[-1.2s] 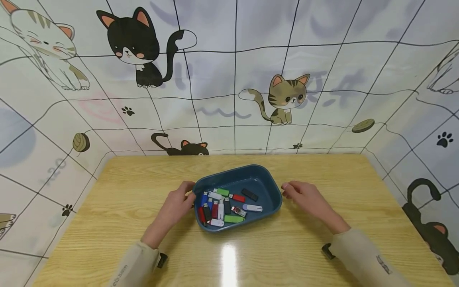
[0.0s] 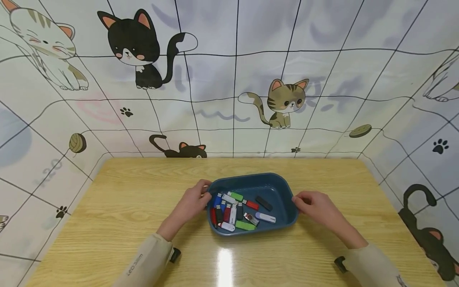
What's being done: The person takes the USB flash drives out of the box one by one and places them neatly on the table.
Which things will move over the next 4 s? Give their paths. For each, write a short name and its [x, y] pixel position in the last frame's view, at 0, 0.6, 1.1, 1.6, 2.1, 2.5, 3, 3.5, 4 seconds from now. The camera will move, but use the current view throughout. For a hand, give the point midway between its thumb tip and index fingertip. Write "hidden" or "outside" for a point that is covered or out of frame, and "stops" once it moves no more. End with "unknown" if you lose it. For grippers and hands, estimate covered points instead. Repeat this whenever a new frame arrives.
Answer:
green USB flash drive: [236, 195] [236, 195] [236, 195] [236, 195] hidden hidden hidden [243, 193] [257, 186]
right hand: [295, 202] [297, 188] [259, 182] [238, 190] [235, 198] [236, 199] [238, 198] [245, 196] [257, 189]

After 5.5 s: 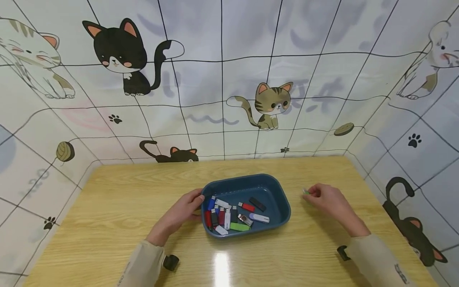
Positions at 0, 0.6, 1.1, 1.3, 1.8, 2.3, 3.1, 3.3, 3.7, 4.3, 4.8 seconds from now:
green USB flash drive: [307, 191] [310, 197] [310, 201] stops
right hand: [310, 196] [316, 202] [316, 203] [317, 198] [296, 179] [267, 182] [243, 186] [240, 192] [245, 203] [248, 213] [247, 212]

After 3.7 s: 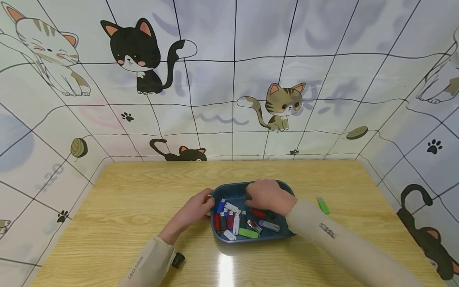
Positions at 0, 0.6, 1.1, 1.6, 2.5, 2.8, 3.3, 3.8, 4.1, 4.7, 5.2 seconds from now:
red USB flash drive: [258, 214] [258, 214] hidden hidden [274, 194] [284, 190] [305, 186] [323, 188] [330, 192] [335, 206] [334, 207]
right hand: [253, 204] [256, 214] [255, 214] [258, 208] [274, 198] [284, 195] [304, 190] [322, 188] [330, 194] [336, 202] [335, 203]

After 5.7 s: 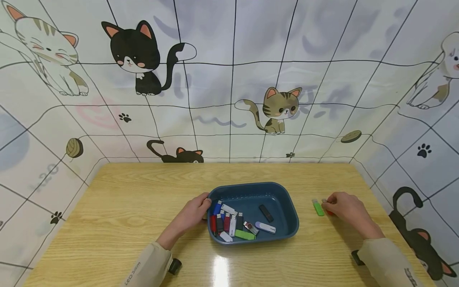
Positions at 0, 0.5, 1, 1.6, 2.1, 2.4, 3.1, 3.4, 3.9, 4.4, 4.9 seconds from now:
black USB flash drive: [266, 213] [266, 213] [266, 213] [266, 213] [266, 213] [266, 213] [260, 207] [256, 204] [252, 199] [263, 192] [276, 191]
right hand: [329, 206] [330, 196] [305, 186] [268, 188] [260, 202] [259, 206] [261, 208] [254, 211] [253, 202] [262, 193] [274, 189]

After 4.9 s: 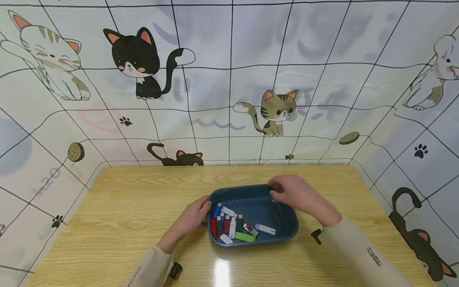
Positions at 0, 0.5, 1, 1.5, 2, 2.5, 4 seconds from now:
black USB flash drive: [275, 192] [293, 193] [311, 194] [325, 197] [334, 203] [336, 206] [338, 209]
right hand: [273, 190] [291, 188] [309, 189] [325, 192] [334, 196] [336, 199] [337, 201]

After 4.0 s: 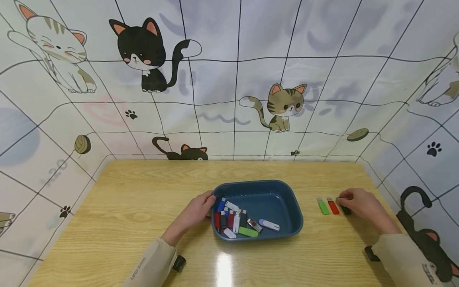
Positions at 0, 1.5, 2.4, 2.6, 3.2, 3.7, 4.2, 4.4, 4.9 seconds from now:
dark red and silver swivel USB flash drive: [255, 226] [255, 226] [255, 226] [251, 223] [250, 221] [250, 216] [258, 212] [264, 209] [283, 197]
right hand: [343, 199] [264, 205] [255, 226] [255, 226] [254, 223] [252, 219] [258, 214] [263, 212] [282, 201]

